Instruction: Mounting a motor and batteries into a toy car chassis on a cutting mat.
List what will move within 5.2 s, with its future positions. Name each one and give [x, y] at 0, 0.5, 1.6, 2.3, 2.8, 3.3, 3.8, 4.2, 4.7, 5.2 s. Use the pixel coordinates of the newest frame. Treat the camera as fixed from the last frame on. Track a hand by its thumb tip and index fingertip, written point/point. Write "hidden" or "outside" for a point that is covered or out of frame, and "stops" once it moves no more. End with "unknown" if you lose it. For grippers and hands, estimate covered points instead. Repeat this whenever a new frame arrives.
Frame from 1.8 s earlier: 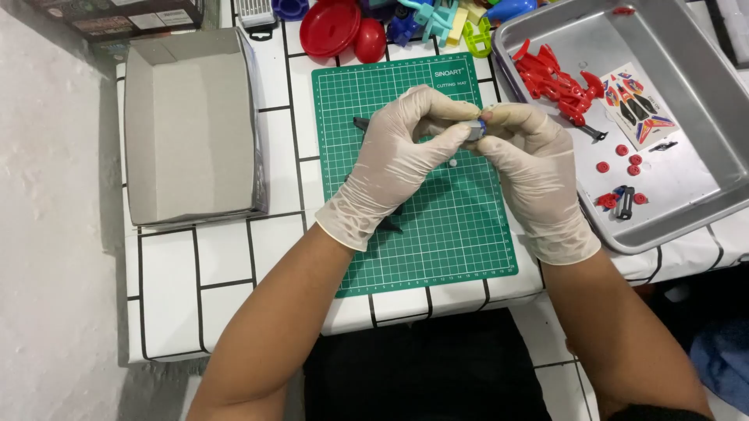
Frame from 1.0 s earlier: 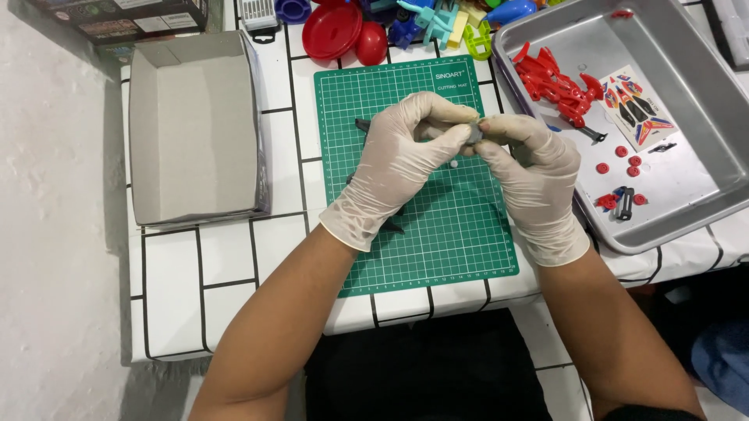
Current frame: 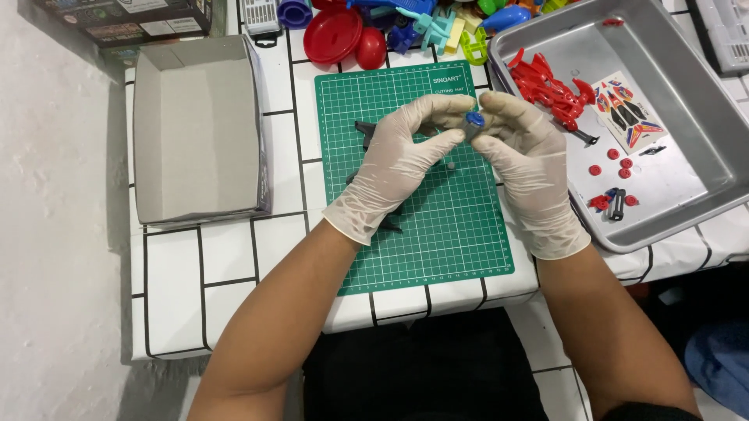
small silver motor with blue end cap: [473, 124] [457, 147] [455, 156] [452, 158] [451, 157] [447, 158] [451, 159] [431, 98] [371, 109] [371, 114]
tiny white pinion gear: [451, 165] hidden hidden hidden hidden hidden hidden [445, 114] [415, 116] [389, 118]
left hand: [474, 134]/[476, 99] [454, 158]/[450, 145] [448, 167]/[442, 154] [450, 166]/[442, 158] [451, 166]/[443, 158] [450, 168]/[441, 161] [451, 168]/[443, 160] [445, 102]/[446, 93] [369, 112]/[381, 113] [376, 117]/[383, 110]
right hand: [470, 136]/[486, 96] [446, 159]/[453, 131] [451, 165]/[449, 142] [439, 148]/[452, 142] [438, 150]/[451, 143] [439, 155]/[450, 146] [442, 152]/[449, 144] [477, 112]/[468, 95] [377, 121]/[380, 104] [390, 129]/[400, 96]

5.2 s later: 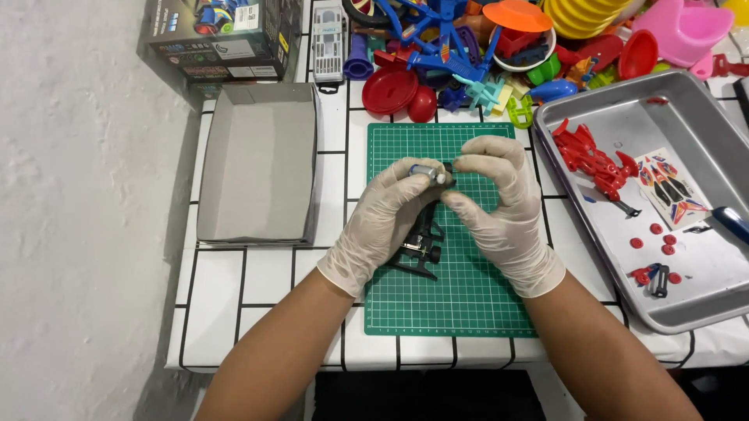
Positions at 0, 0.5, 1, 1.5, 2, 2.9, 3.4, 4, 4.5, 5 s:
small silver motor with blue end cap: [426, 173] [429, 176] [434, 178] [438, 185] [443, 180] [424, 229] [422, 242] stops
left hand: [430, 177]/[437, 170] [439, 182]/[438, 166] [451, 191]/[448, 166] [448, 197]/[448, 167] [437, 177]/[439, 160] [394, 218]/[392, 211] [400, 225]/[395, 219] [399, 226]/[397, 221] [399, 224]/[398, 227] [396, 221]/[395, 230]
right hand: [444, 191]/[456, 162] [440, 193]/[448, 165] [453, 184]/[450, 188] [443, 187]/[448, 171] [449, 185]/[450, 171] [423, 241]/[418, 221] [426, 251]/[421, 237] stops

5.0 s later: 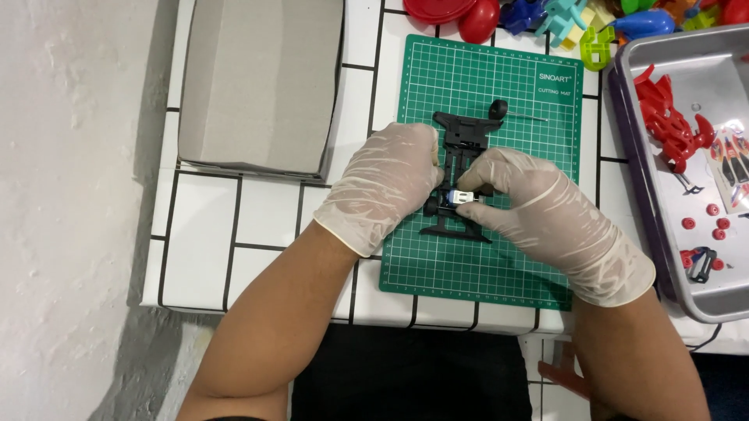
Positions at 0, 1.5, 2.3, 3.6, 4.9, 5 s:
small silver motor with blue end cap: [460, 196] [453, 201] [454, 200] [531, 115] [548, 119] [546, 120]
black toy car chassis: [460, 175] [459, 178] [460, 176] [562, 66] [581, 68] [580, 68]
left hand: [432, 166]/[428, 177] [441, 171]/[426, 183] [439, 172]/[431, 180] [525, 141]/[538, 85] [508, 142]/[544, 87] [505, 141]/[537, 89]
right hand: [465, 209]/[458, 192] [452, 207]/[452, 195] [463, 201]/[461, 197] [520, 119]/[534, 82] [543, 121]/[541, 88] [547, 123]/[542, 92]

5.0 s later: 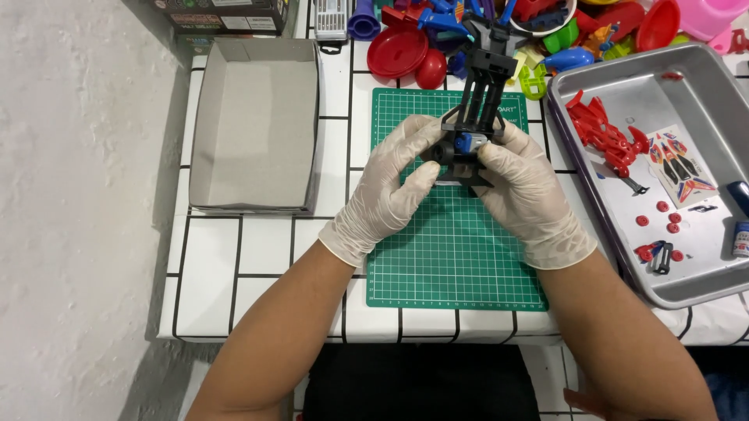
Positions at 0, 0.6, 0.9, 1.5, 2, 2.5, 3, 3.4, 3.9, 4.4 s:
small silver motor with blue end cap: [470, 143] [470, 143] [473, 146] [476, 149] [475, 150] [457, 138] [442, 132] [438, 139] [436, 142] [445, 139]
black toy car chassis: [481, 103] [482, 105] [491, 105] [501, 111] [503, 113] [471, 101] [448, 99] [439, 98] [432, 112] [445, 102]
left hand: [437, 162]/[455, 121] [436, 158]/[458, 125] [442, 164]/[464, 120] [438, 169]/[461, 117] [432, 161]/[468, 112] [439, 144]/[451, 128] [428, 134]/[438, 122] [436, 133]/[438, 114] [437, 139]/[435, 115] [445, 142]/[438, 121]
right hand: [475, 145]/[469, 122] [473, 144]/[471, 125] [477, 148]/[474, 124] [483, 156]/[485, 130] [475, 156]/[482, 129] [465, 139]/[473, 111] [468, 142]/[475, 121] [460, 161]/[491, 115] [459, 158]/[480, 125] [464, 145]/[493, 94]

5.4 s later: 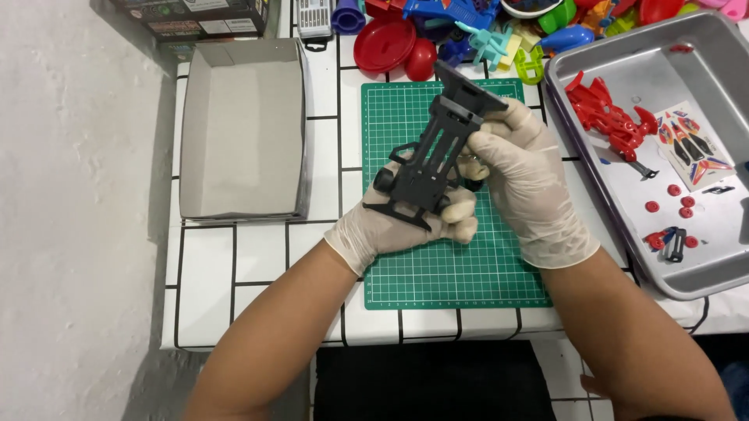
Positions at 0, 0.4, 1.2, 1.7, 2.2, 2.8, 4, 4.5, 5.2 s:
small silver motor with blue end cap: hidden hidden hidden [442, 158] [426, 125] [428, 132] stops
black toy car chassis: [439, 146] [448, 158] [446, 161] [450, 120] [422, 89] stops
tiny white pinion gear: hidden hidden hidden [457, 160] [444, 121] [447, 129] stops
left hand: [438, 153]/[480, 175] [464, 180]/[487, 209] [457, 185]/[487, 206] [435, 138]/[445, 130] [426, 131]/[415, 104] [433, 133]/[419, 112] [427, 134]/[414, 107] stops
right hand: [473, 137]/[473, 106] [493, 149]/[500, 109] [491, 153]/[493, 114] [504, 103]/[476, 88] [457, 137]/[467, 96] [473, 126]/[460, 136] [462, 137]/[457, 132] stops

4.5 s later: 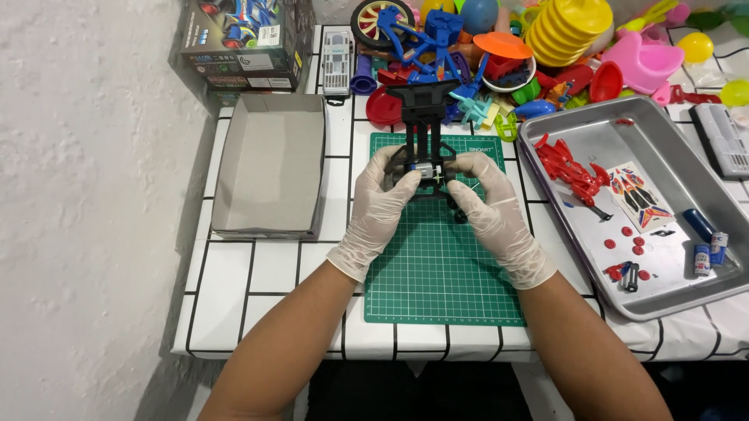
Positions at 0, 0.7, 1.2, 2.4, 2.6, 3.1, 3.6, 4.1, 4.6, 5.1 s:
small silver motor with blue end cap: [423, 171] [423, 171] [421, 170] [419, 170] [419, 171] [433, 180] [434, 181] [433, 180] [433, 183] [445, 211]
black toy car chassis: [423, 139] [424, 139] [423, 139] [418, 140] [418, 144] [437, 153] [437, 154] [435, 151] [438, 155] [449, 187]
tiny white pinion gear: [438, 170] [438, 170] [437, 170] [433, 167] [433, 170] [448, 180] [449, 182] hidden hidden hidden
left hand: [424, 171]/[414, 150] [426, 171]/[415, 150] [424, 169]/[414, 150] [423, 169]/[413, 152] [420, 172]/[411, 158] [438, 181]/[429, 161] [441, 183]/[432, 162] [437, 182]/[427, 163] [440, 185]/[432, 167] [451, 209]/[442, 193]
right hand: [450, 179]/[446, 170] [452, 178]/[446, 170] [449, 179]/[446, 165] [482, 157]/[469, 152] [478, 160]/[473, 145] [462, 169]/[459, 169] [460, 171]/[458, 168] [434, 193]/[442, 163] [437, 190]/[443, 167] [461, 181]/[460, 138]

